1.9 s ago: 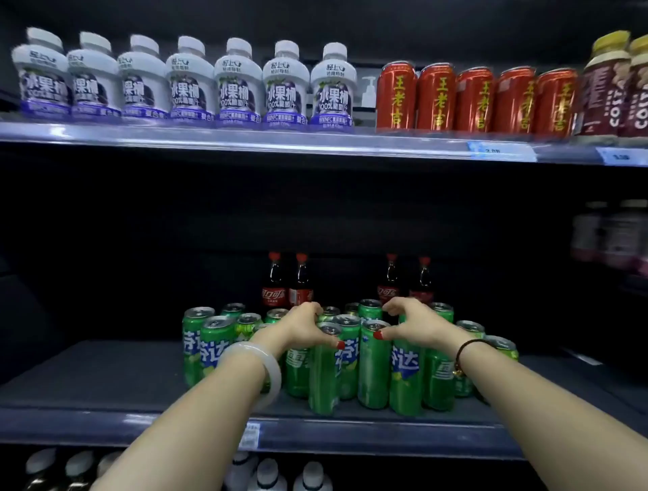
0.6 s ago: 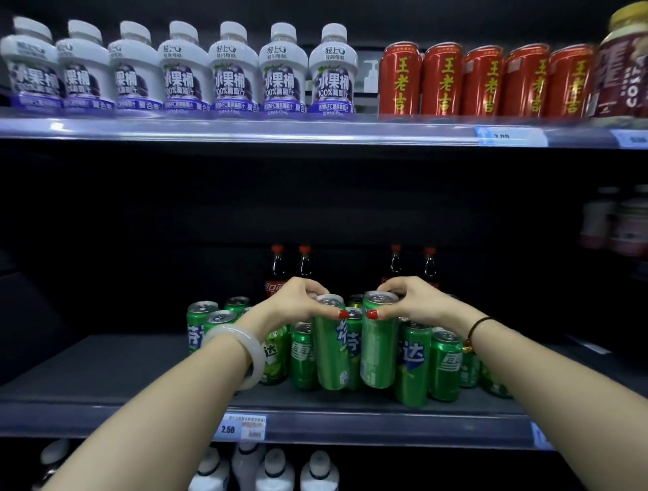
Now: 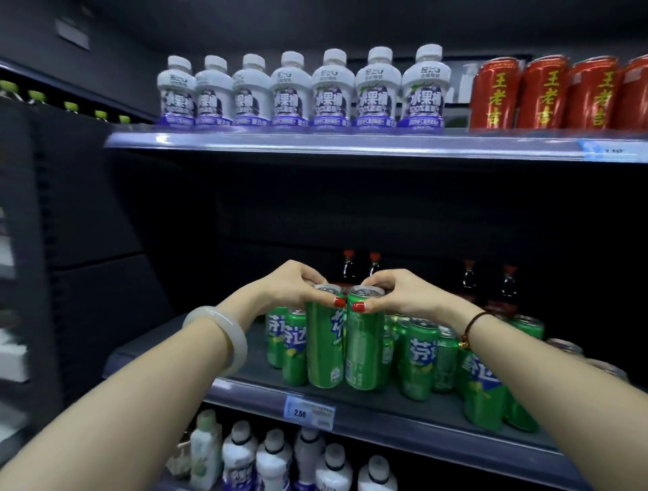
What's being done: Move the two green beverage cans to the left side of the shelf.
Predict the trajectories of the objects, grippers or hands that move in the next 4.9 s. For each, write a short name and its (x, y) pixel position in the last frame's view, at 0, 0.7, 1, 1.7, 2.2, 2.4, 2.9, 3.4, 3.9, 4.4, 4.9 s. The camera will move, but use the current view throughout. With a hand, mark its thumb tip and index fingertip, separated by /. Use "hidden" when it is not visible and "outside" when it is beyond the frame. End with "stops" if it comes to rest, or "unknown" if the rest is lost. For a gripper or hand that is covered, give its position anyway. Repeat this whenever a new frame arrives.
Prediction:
tall green Fanta can: (325, 337) (108, 312) (120, 300) (167, 295) (170, 297) (172, 290) stops
tall green Fanta can: (364, 338) (185, 321) (178, 310) (210, 307) (212, 308) (212, 298) stops
tall green Fanta can: (276, 339) (276, 339) (276, 339) (276, 339) (276, 339) (276, 339) (276, 339) (276, 339) (280, 330) (253, 331) (172, 320)
tall green Fanta can: (295, 349) (295, 349) (295, 349) (295, 349) (295, 349) (295, 349) (295, 349) (295, 349) (294, 341) (274, 338) (196, 323)
left hand: (342, 303)/(333, 295) (170, 289)/(175, 282) (172, 282)/(177, 278) (198, 288)/(201, 283) (200, 290)/(204, 279) (200, 282)/(204, 269) (218, 293)/(229, 280) (276, 306)/(285, 289) (287, 316)/(292, 299) (260, 317)/(268, 300) (179, 307)/(185, 292)
right hand: (354, 306)/(355, 294) (183, 292)/(196, 283) (177, 286)/(188, 278) (205, 291)/(218, 282) (205, 290)/(233, 276) (210, 286)/(232, 278) (232, 285)/(249, 276) (299, 309)/(319, 297) (292, 324)/(313, 306) (272, 322)/(293, 306) (199, 310)/(214, 296)

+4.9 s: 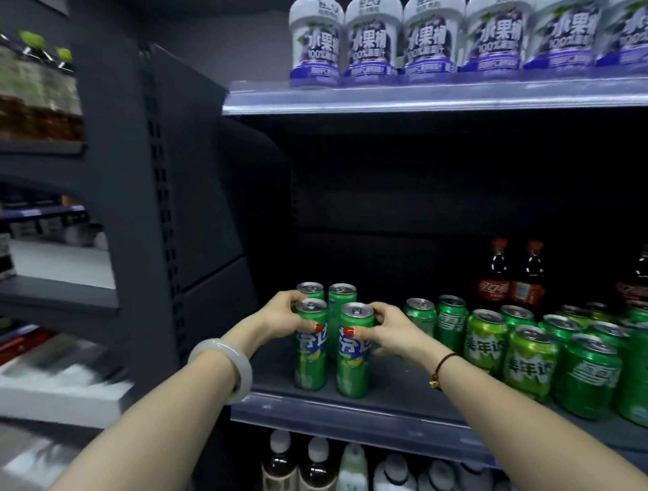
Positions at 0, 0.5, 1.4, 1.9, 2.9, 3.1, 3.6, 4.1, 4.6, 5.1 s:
tall green Fanta can: (311, 344) (299, 341) (301, 327) stops
tall green Fanta can: (354, 349) (335, 345) (345, 351) stops
tall green Fanta can: outside outside outside outside outside outside outside outside (545, 385) (377, 367)
tall green Fanta can: outside outside outside outside outside outside outside outside (588, 383) (414, 359)
left hand: (318, 328)/(311, 305) (308, 327)/(300, 305) (490, 424)/(468, 413) (592, 411)/(573, 398) outside/(638, 317) outside/(636, 318) outside/(644, 324) outside (566, 369)/(528, 328) (394, 353)/(379, 319)
right hand: (349, 331)/(359, 310) (332, 337)/(336, 324) (534, 436)/(524, 403) outside outside outside outside outside (593, 371)/(579, 333) (415, 352)/(418, 318)

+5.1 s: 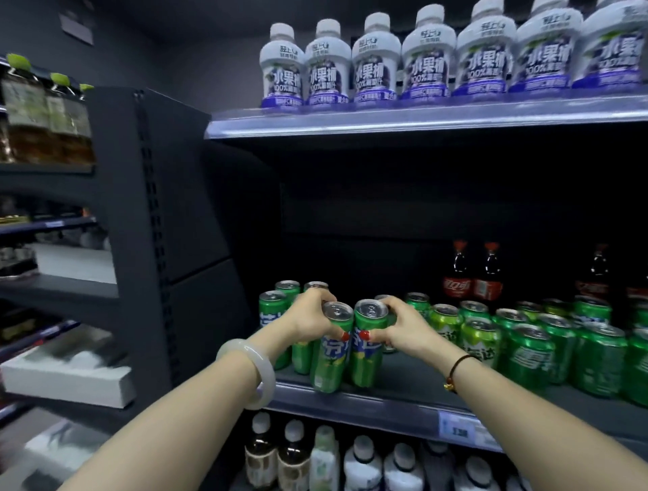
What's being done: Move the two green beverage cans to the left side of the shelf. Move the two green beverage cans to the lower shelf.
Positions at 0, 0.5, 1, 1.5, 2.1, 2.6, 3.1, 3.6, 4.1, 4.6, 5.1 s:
tall green Fanta can: (332, 348) (345, 340) (343, 343) (356, 346) stops
short green Sprite can: (391, 318) (391, 318) (391, 318) (391, 318) (391, 318) (393, 321) (396, 311) (418, 267) (481, 307) (624, 412) outside
short green Sprite can: (417, 305) (417, 305) (417, 305) (417, 305) (417, 305) (413, 321) (413, 313) (438, 269) (508, 310) outside outside
left hand: (346, 336)/(338, 308) (362, 323)/(348, 304) (366, 311)/(352, 281) (398, 301)/(387, 284) (404, 300)/(382, 279) (396, 313)/(378, 300) (400, 303)/(385, 290) (419, 256)/(409, 240) (485, 291)/(475, 274) (635, 392)/(605, 360) outside
right hand: (367, 336)/(372, 308) (376, 332)/(384, 304) (378, 330)/(388, 304) (432, 323)/(435, 302) (426, 301)/(421, 283) (410, 311)/(406, 286) (412, 307)/(407, 281) (433, 260)/(430, 233) (502, 297)/(498, 262) outside/(645, 348) outside

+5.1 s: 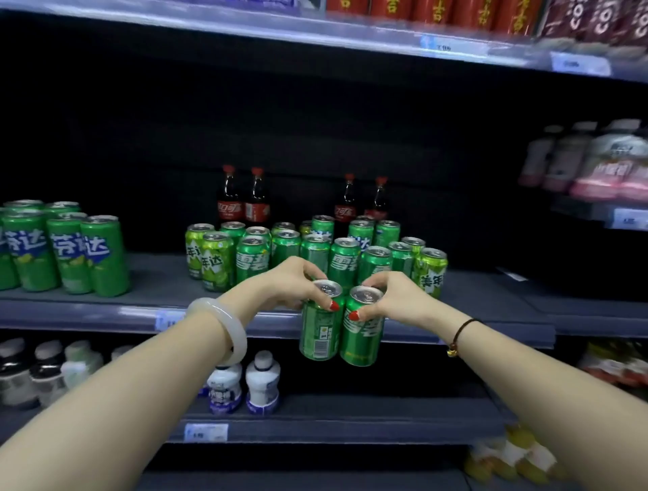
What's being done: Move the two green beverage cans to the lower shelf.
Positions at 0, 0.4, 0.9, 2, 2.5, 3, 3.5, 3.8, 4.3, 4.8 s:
short green Sprite can: (322, 322) (351, 358) (350, 409) (342, 389) (342, 383) stops
short green Sprite can: (361, 326) (386, 362) (382, 403) (368, 389) stops
left hand: (332, 309)/(329, 294) (361, 347)/(356, 328) (357, 403)/(356, 379) (348, 382)/(337, 362) (344, 409)/(338, 402) (372, 338)/(362, 331) (370, 276)/(360, 269) (356, 258)/(341, 245) (354, 253)/(332, 231) (354, 256)/(343, 244)
right hand: (351, 315)/(358, 296) (376, 354)/(382, 329) (374, 400)/(380, 371) (363, 387)/(370, 369) (377, 410)/(380, 397) (388, 352)/(391, 344) (400, 293)/(407, 286) (384, 267)/(392, 247) (372, 263)/(377, 249) (370, 263)/(376, 254)

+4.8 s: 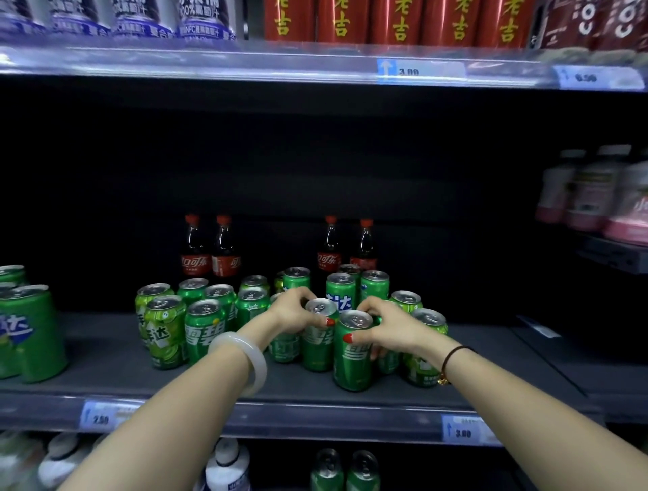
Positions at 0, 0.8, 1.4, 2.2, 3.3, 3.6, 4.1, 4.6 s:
short green Sprite can: (319, 335) (314, 340) (356, 426) outside (407, 488) stops
short green Sprite can: (353, 350) (361, 351) (420, 452) outside outside stops
left hand: (330, 323)/(318, 306) (327, 324)/(324, 307) (379, 413)/(364, 393) outside/(431, 481) (420, 480)/(408, 461) (423, 485)/(405, 457) outside (395, 435)/(376, 425)
right hand: (345, 337)/(356, 321) (352, 339)/(359, 316) (410, 433)/(421, 406) outside/(487, 486) (440, 483)/(441, 466) (439, 487)/(440, 463) outside (437, 434)/(437, 419)

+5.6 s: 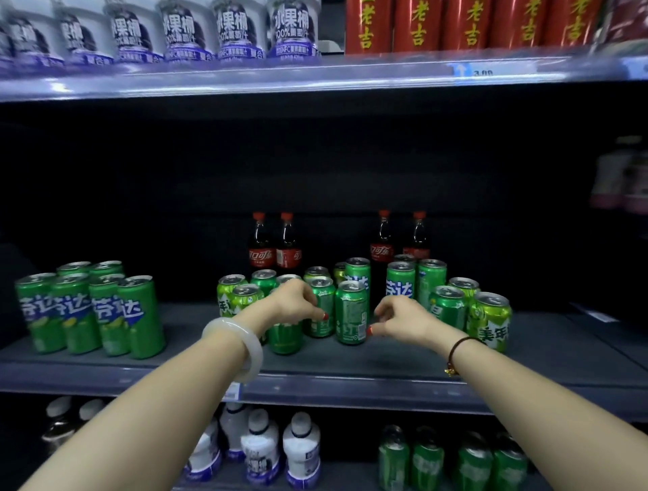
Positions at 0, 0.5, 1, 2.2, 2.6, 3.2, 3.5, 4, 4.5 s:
short green Sprite can: (321, 307) (321, 307) (321, 308) (374, 331) (488, 376) outside outside outside outside
short green Sprite can: (351, 313) (351, 313) (351, 313) (418, 334) (534, 374) outside outside outside outside
left hand: (326, 314)/(316, 309) (321, 288)/(310, 269) (329, 293)/(317, 277) (388, 313)/(381, 300) (499, 354)/(483, 341) outside/(615, 456) outside/(584, 474) outside/(503, 483) outside/(486, 467)
right hand: (365, 329)/(373, 315) (347, 300)/(362, 284) (341, 299)/(357, 289) (411, 316)/(421, 296) (529, 358)/(527, 334) outside outside outside outside/(536, 476)

